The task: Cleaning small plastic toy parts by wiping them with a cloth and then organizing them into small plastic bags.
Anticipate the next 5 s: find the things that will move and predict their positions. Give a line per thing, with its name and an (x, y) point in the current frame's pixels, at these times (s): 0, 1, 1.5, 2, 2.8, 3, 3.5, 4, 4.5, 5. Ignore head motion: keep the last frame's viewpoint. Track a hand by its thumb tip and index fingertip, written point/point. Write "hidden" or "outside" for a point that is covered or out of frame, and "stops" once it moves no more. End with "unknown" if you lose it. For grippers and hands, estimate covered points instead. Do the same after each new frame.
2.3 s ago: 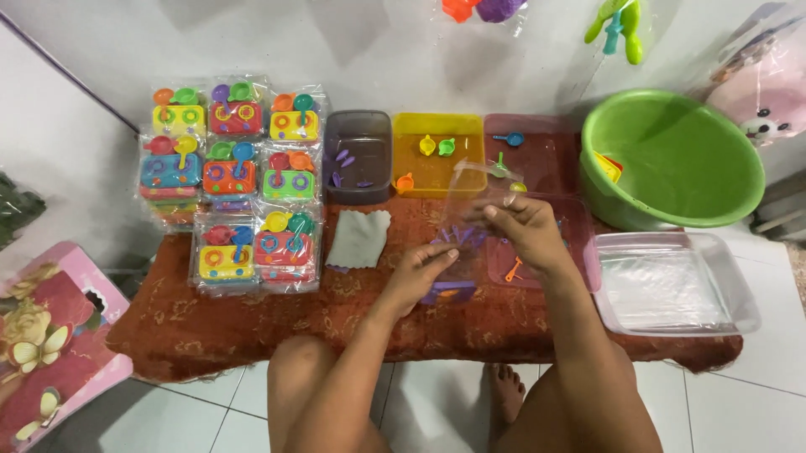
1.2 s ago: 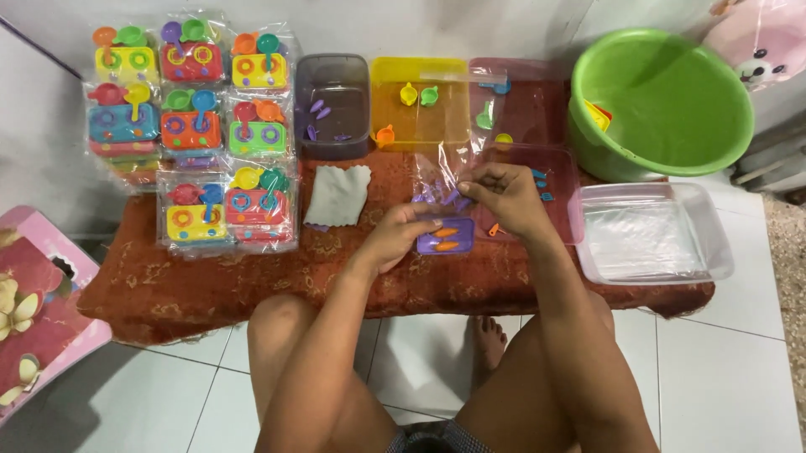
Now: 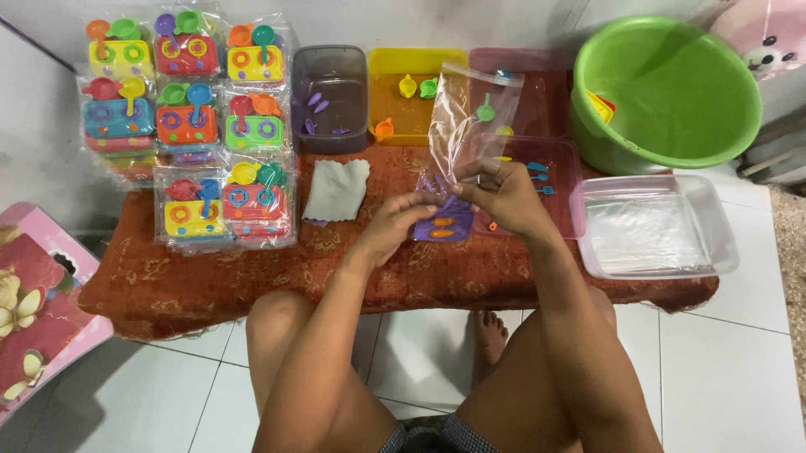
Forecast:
clear plastic bag: (466, 141) (450, 137) (437, 140) (373, 151) (391, 176) (389, 192) (368, 212) (413, 263) (424, 275) (422, 285)
purple toy stove: (442, 226) (444, 217) (438, 213) (376, 209) (385, 239) (386, 253) (370, 276) (401, 312) (410, 320) (414, 326)
bunch of purple toy utensils: (435, 189) (435, 189) (435, 189) (435, 189) (418, 187) (415, 186) (434, 204) (440, 262) (405, 319) (394, 321)
left hand: (434, 210)/(441, 201) (438, 220)/(441, 203) (442, 219)/(437, 195) (372, 157)/(380, 147) (376, 187)/(387, 174) (377, 201)/(387, 184) (351, 221)/(362, 201) (408, 269)/(411, 251) (411, 285)/(413, 263) (423, 291)/(427, 262)
right hand: (456, 192)/(455, 175) (454, 191)/(462, 180) (456, 174)/(455, 166) (443, 189)/(438, 179) (426, 200)/(416, 187) (433, 198)/(425, 194) (450, 196)/(448, 183) (469, 195)/(477, 158) (440, 232)/(426, 217) (423, 247)/(402, 224)

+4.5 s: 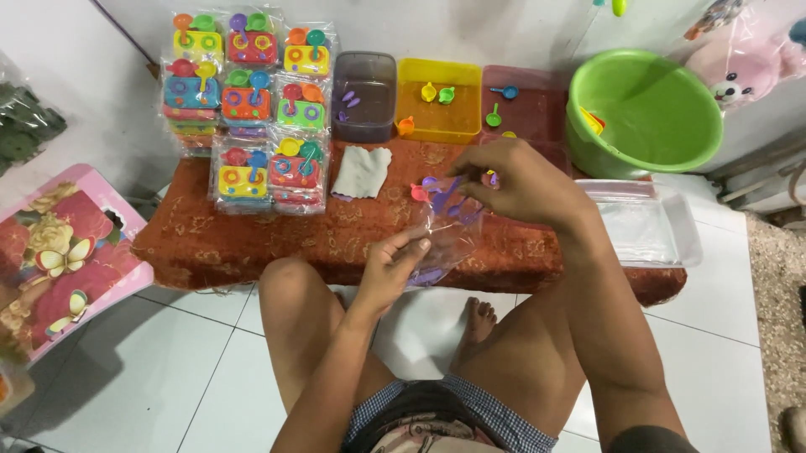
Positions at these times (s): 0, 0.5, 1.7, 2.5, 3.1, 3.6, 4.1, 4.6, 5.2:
purple toy stove: (426, 277) (430, 278) (441, 281) (440, 287) (438, 280) stops
bunch of purple toy utensils: (455, 203) (440, 221) (455, 226) (446, 260) (434, 259) (432, 258) (437, 268) (442, 264) (434, 275)
left hand: (430, 245)/(432, 230) (441, 247)/(445, 226) (439, 293)/(445, 276) (434, 293)/(437, 278) (430, 286)/(432, 270) (429, 284)/(431, 265) (431, 292)/(434, 275) (425, 288)/(436, 275) (434, 295)/(435, 267)
right hand: (463, 192)/(453, 177) (446, 208)/(430, 186) (481, 205)/(467, 203) (476, 228)/(463, 228) (451, 245)/(450, 233) (451, 242)/(454, 233) (446, 250)/(450, 238) (434, 264)/(436, 249) (452, 241)/(441, 243)

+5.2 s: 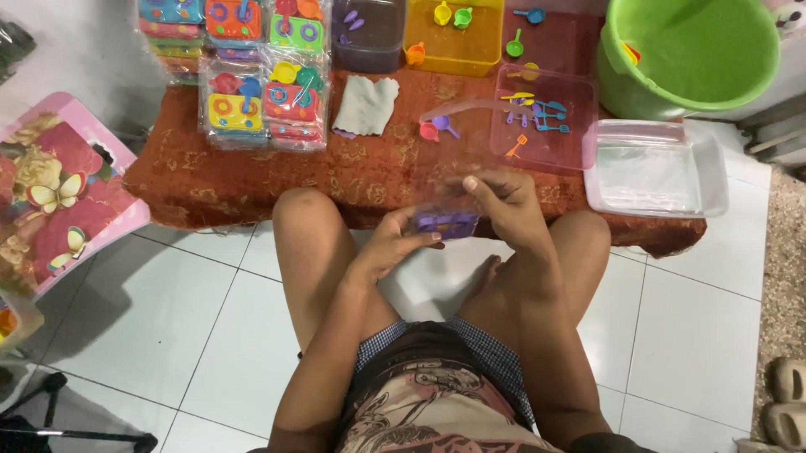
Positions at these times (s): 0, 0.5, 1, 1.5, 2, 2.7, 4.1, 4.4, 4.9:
clear plastic bag: (456, 170) (424, 159) (388, 193) (409, 197) (433, 208) (445, 182) (445, 213) (439, 202) (435, 182)
purple toy stove: (445, 225) (433, 238) (420, 251) (415, 267) (426, 286) (444, 198) (436, 242) (438, 230) (431, 214)
bunch of purple toy utensils: (443, 219) (434, 228) (425, 237) (416, 247) (432, 264) hidden hidden hidden hidden
red toy cup: (429, 131) (429, 131) (429, 131) (439, 137) (451, 145) (470, 141) (464, 191) (454, 198) (455, 183)
left hand: (442, 241)/(444, 211) (455, 234)/(389, 176) (438, 237)/(426, 197) (412, 269)/(449, 217) (420, 284)/(465, 241) (449, 217)/(445, 184) (448, 200)/(459, 194) (441, 183)/(449, 168) (438, 224)/(441, 196)
right hand: (465, 181)/(453, 184) (420, 189)/(425, 206) (442, 117)/(444, 120) (418, 132)/(421, 134) (486, 128)/(457, 134) (467, 153)/(475, 142) (460, 176)/(461, 173) (452, 191)/(464, 141) (453, 161)/(465, 154)

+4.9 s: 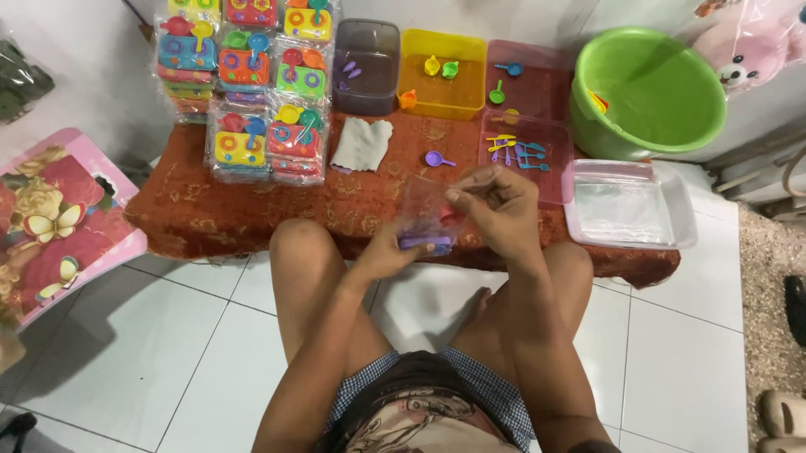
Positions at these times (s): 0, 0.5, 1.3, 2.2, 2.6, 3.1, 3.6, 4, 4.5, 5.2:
clear plastic bag: (429, 214) (431, 197) (446, 186) (399, 163) (433, 116) (468, 118) (479, 124) (486, 123) (434, 93) (438, 104)
purple toy stove: (426, 244) (422, 242) (422, 245) (412, 235) (425, 191) (449, 195) (463, 194) (467, 194) (435, 160) (434, 181)
red toy cup: (448, 215) (421, 225) (431, 234) (420, 216) (440, 170) (466, 178) (480, 177) (483, 175) (445, 128) (453, 158)
purple toy frying pan: (435, 159) (435, 159) (435, 159) (428, 159) (469, 62) (538, 18) (512, 70) (481, 115) (465, 122) (449, 128)
left hand: (432, 254)/(435, 228) (426, 252)/(427, 234) (418, 241)/(425, 230) (419, 231)/(416, 202) (427, 196)/(435, 151) (452, 196)/(462, 159) (478, 194)/(478, 156) (482, 189)/(481, 151) (437, 134)/(434, 115) (433, 135)/(444, 133)
right hand: (447, 196)/(457, 189) (430, 228)/(434, 210) (426, 217)/(429, 206) (431, 161)/(429, 159) (480, 63)/(477, 50) (540, 43)/(541, 10) (511, 70)/(526, 60) (508, 78)/(522, 71) (480, 104)/(481, 102) (444, 140)/(440, 126)

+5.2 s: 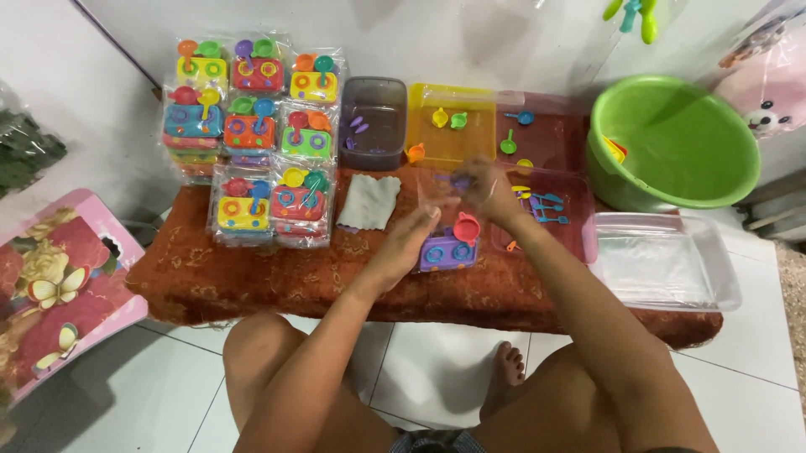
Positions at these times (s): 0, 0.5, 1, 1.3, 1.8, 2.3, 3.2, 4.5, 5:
clear plastic bag: (450, 176) (479, 198) (489, 217) (492, 220) (502, 228) (498, 230) (492, 230) (462, 183) (459, 178)
purple toy stove: (447, 253) (459, 274) (462, 282) (461, 283) (460, 289) (460, 294) (460, 293) (461, 259) (460, 255)
red toy cup: (466, 228) (483, 253) (485, 265) (484, 266) (483, 272) (485, 274) (486, 272) (474, 224) (467, 219)
purple toy frying pan: (460, 185) (561, 128) (558, 151) (538, 163) (558, 158) (542, 173) (523, 177) (473, 233) (464, 229)
left hand: (445, 209)/(456, 202) (474, 237)/(476, 239) (481, 249)/(479, 251) (478, 251)/(478, 250) (486, 267)/(482, 258) (483, 270)/(483, 260) (480, 267)/(478, 255) (463, 248)/(461, 226) (469, 243)/(461, 223)
right hand: (455, 196)/(451, 182) (543, 143)/(555, 125) (534, 168)/(550, 152) (534, 172)/(536, 159) (557, 156)/(560, 146) (534, 163)/(540, 162) (523, 180)/(527, 172) (497, 225)/(476, 178) (481, 225)/(471, 202)

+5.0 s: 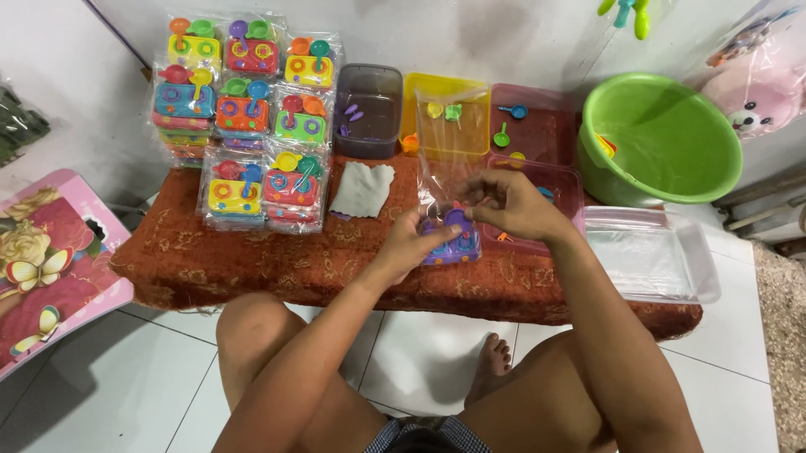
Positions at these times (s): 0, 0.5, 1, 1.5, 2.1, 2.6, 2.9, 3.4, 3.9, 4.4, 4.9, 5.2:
clear plastic bag: (451, 170) (450, 159) (467, 163) (464, 160) (471, 169) (471, 160) (471, 151) (478, 156) (468, 153) (468, 151) (458, 150) (444, 141)
purple toy stove: (451, 245) (453, 237) (458, 238) (457, 241) (463, 241) (460, 232) (458, 227) (460, 228) (460, 228) (458, 228) (454, 224) (445, 218)
red toy cup: (458, 210) (461, 204) (468, 203) (469, 204) (473, 206) (475, 197) (476, 192) (477, 194) (474, 202) (470, 205) (470, 201) (459, 187)
purple toy frying pan: (455, 220) (451, 213) (456, 212) (453, 209) (455, 205) (456, 205) (453, 203) (456, 197) (449, 196) (443, 197) (437, 197) (427, 187)
left hand: (460, 234)/(452, 215) (460, 230)/(448, 208) (458, 221)/(453, 212) (444, 202)/(450, 213) (470, 242)/(453, 194) (462, 243)/(448, 194) (456, 234)/(449, 196) (462, 228)/(452, 196) (456, 219)/(450, 204) (455, 212)/(449, 201) (445, 199)/(443, 193) (437, 192)/(434, 184)
right hand: (472, 216)/(462, 194) (470, 212)/(460, 188) (472, 217)/(470, 195) (469, 213)/(471, 195) (468, 199)/(470, 181) (461, 194)/(465, 188) (455, 197)/(461, 180) (459, 184)/(471, 183) (465, 178)/(468, 173) (457, 185)/(461, 176) (466, 181)/(470, 176) (451, 210)/(483, 144)

